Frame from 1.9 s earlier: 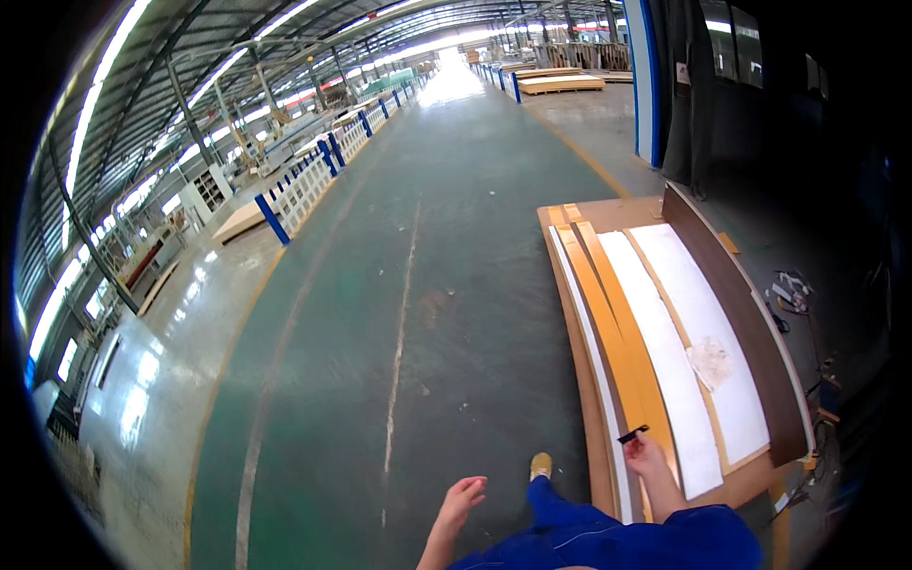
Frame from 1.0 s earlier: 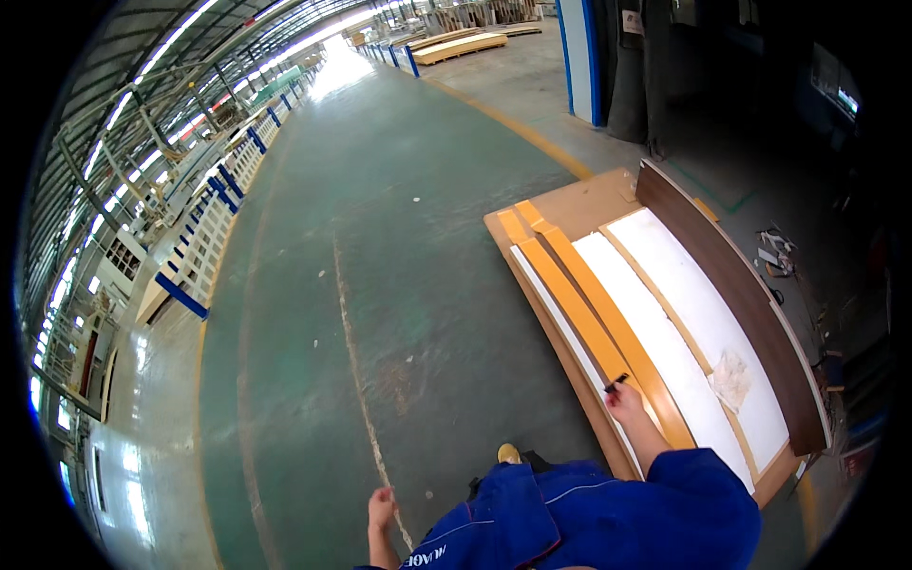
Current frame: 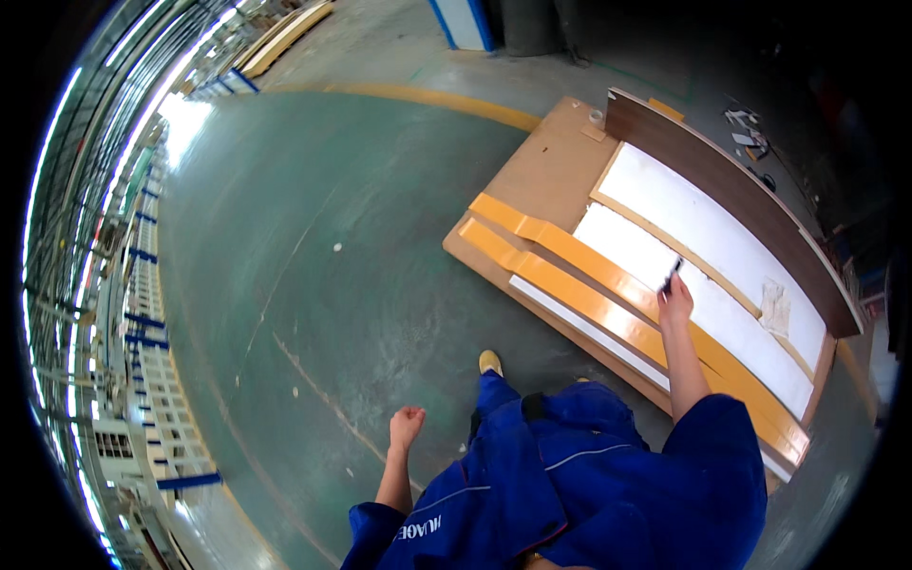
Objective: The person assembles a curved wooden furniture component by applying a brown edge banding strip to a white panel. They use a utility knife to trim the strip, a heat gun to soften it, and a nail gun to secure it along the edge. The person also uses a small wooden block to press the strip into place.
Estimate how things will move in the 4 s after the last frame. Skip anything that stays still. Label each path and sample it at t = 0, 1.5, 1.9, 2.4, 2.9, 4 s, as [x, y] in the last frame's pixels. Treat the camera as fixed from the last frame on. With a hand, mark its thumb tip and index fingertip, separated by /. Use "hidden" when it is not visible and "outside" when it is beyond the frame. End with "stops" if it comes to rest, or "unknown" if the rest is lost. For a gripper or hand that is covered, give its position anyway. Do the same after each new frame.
black utility knife: [673, 275] [523, 300] [527, 254] [523, 234] [510, 229] [503, 237]
long orange and brown edge banding strip: [613, 316] [588, 340] [580, 326] [580, 319] [574, 312] [573, 313]
left hand: [420, 412]/[417, 412] [503, 271]/[509, 271] [506, 262]/[505, 264] [499, 259]/[499, 258] stops
right hand: [674, 275]/[672, 275] [517, 358]/[518, 358] [526, 291]/[526, 292] [521, 258]/[524, 258] [508, 251]/[511, 248] [503, 257]/[503, 259]

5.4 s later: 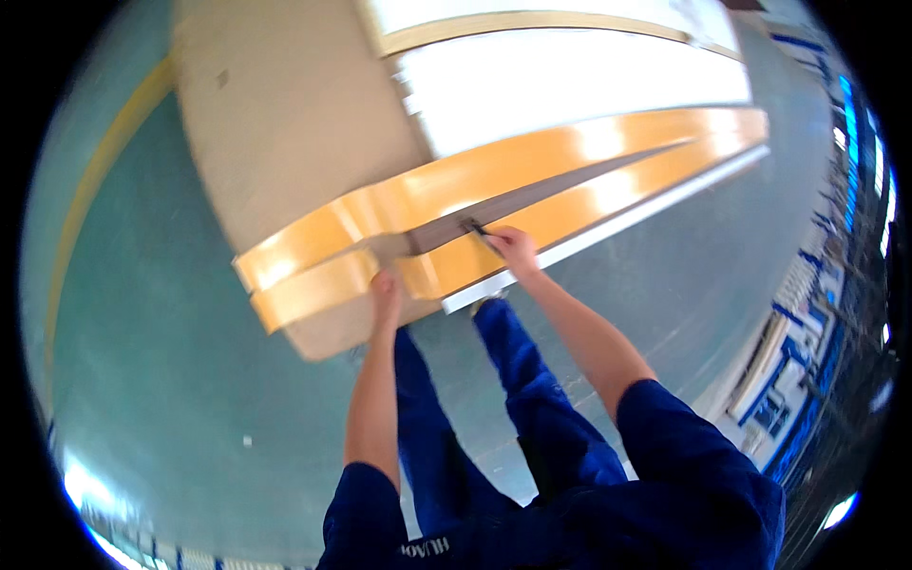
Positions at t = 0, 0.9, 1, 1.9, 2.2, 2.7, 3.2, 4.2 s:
black utility knife: [482, 234] [433, 33] [433, 33] [433, 33] [433, 33] [433, 33] hidden hidden
long orange and brown edge banding strip: [563, 214] [626, 189] [647, 193] [765, 294] [796, 360] outside outside hidden
short orange edge banding offcut: [314, 289] [352, 319] stops
left hand: [392, 278]/[394, 272] [475, 351]/[476, 346] [511, 378]/[516, 372] [260, 515]/[268, 472] [278, 542]/[274, 503] outside outside unknown
right hand: [488, 240]/[490, 239] [570, 254]/[581, 270] [590, 272]/[565, 288] [777, 302]/[789, 249] [839, 328]/[856, 265] unknown

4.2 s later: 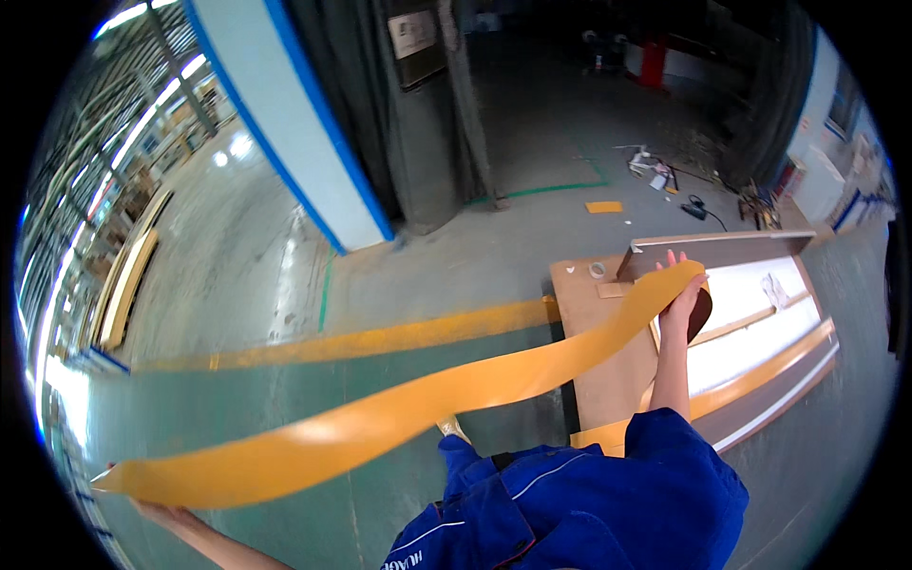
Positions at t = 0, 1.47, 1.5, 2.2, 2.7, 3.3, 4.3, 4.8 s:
long orange and brown edge banding strip: [470, 388] [535, 160] [540, 156] [562, 107] [633, 92] [645, 107] [638, 87] [613, 99]
left hand: [122, 479]/[118, 463] [510, 83]/[527, 86] [530, 92]/[549, 101] [578, 46]/[592, 53] [613, 89]/[624, 86] [624, 98]/[628, 98] [616, 62]/[616, 59] [608, 65]/[608, 66]
right hand: [705, 275]/[681, 255] [657, 141]/[697, 162] [652, 137]/[695, 159] [607, 94]/[648, 109] [601, 100]/[630, 97] [606, 109]/[634, 114] [655, 123]/[671, 136] [631, 113]/[656, 129]

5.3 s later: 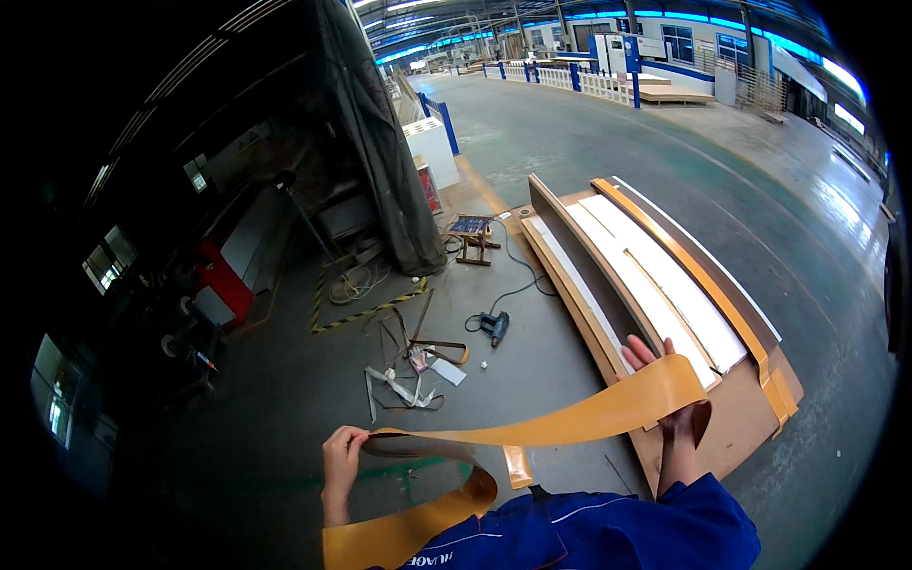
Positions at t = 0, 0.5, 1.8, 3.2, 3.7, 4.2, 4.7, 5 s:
long orange and brown edge banding strip: [549, 427] [532, 443] [526, 423] [494, 487] [484, 469] [496, 484] [506, 484] [511, 491]
left hand: [362, 436]/[362, 436] [390, 452]/[387, 453] [483, 444]/[477, 440] [489, 473]/[480, 464] [448, 460]/[436, 455] [496, 473]/[494, 463] [429, 442]/[423, 430] [512, 473]/[521, 446]
right hand: [687, 361]/[663, 338] [691, 360]/[690, 354] [621, 370]/[607, 363] [511, 476]/[509, 463] [552, 445]/[557, 439] [518, 466]/[508, 440] [518, 477]/[526, 467] [521, 484]/[523, 473]

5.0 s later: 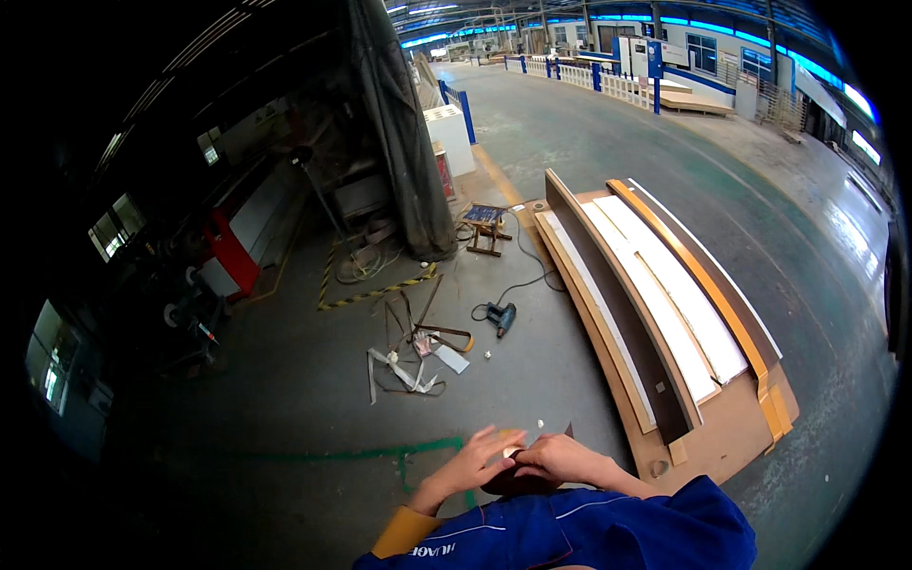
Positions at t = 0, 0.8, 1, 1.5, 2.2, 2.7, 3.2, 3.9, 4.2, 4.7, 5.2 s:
long orange and brown edge banding strip: [510, 482] [513, 457] [502, 459] [496, 483] [493, 454] [513, 482] [518, 470] [516, 457] [514, 473] [477, 460] [463, 439]
left hand: [513, 463]/[523, 437] [478, 450]/[470, 445] [480, 456]/[475, 450] [504, 465]/[498, 459] [449, 449]/[444, 445] [510, 472]/[507, 466] [507, 459]/[505, 454] [491, 453]/[491, 448] [508, 464]/[508, 458] [456, 450]/[454, 444] [429, 435]/[426, 431]
right hand: [520, 476]/[523, 464] [601, 430]/[608, 425] [638, 405]/[642, 401] [513, 472]/[511, 462] [579, 438]/[586, 432] [525, 474]/[515, 446] [555, 458]/[559, 450] [609, 429]/[614, 422] [534, 466]/[525, 434] [510, 454]/[512, 445] [577, 423]/[583, 419]

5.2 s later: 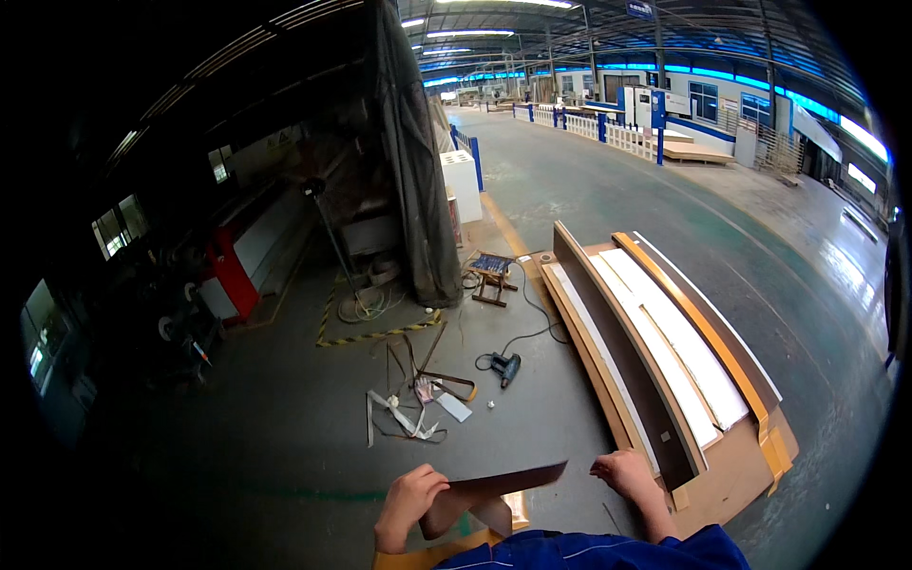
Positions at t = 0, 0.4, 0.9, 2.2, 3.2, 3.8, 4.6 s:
long orange and brown edge banding strip: [482, 490] [466, 486] [409, 482] [435, 305] [472, 321] [535, 281] [605, 338]
blue corded heat gun: [506, 368] [506, 368] [506, 368] [506, 368] [509, 383] [566, 415] [587, 545]
left hand: [447, 486]/[444, 482] [439, 485]/[435, 480] [377, 482]/[379, 475] [421, 298]/[422, 298] [459, 309]/[462, 310] [521, 278]/[526, 281] [628, 389]/[629, 387]
right hand: [594, 474]/[600, 469] [588, 472]/[594, 469] [597, 472]/[598, 475] [535, 376]/[537, 380] [505, 390]/[500, 394] [549, 436]/[546, 439] outside

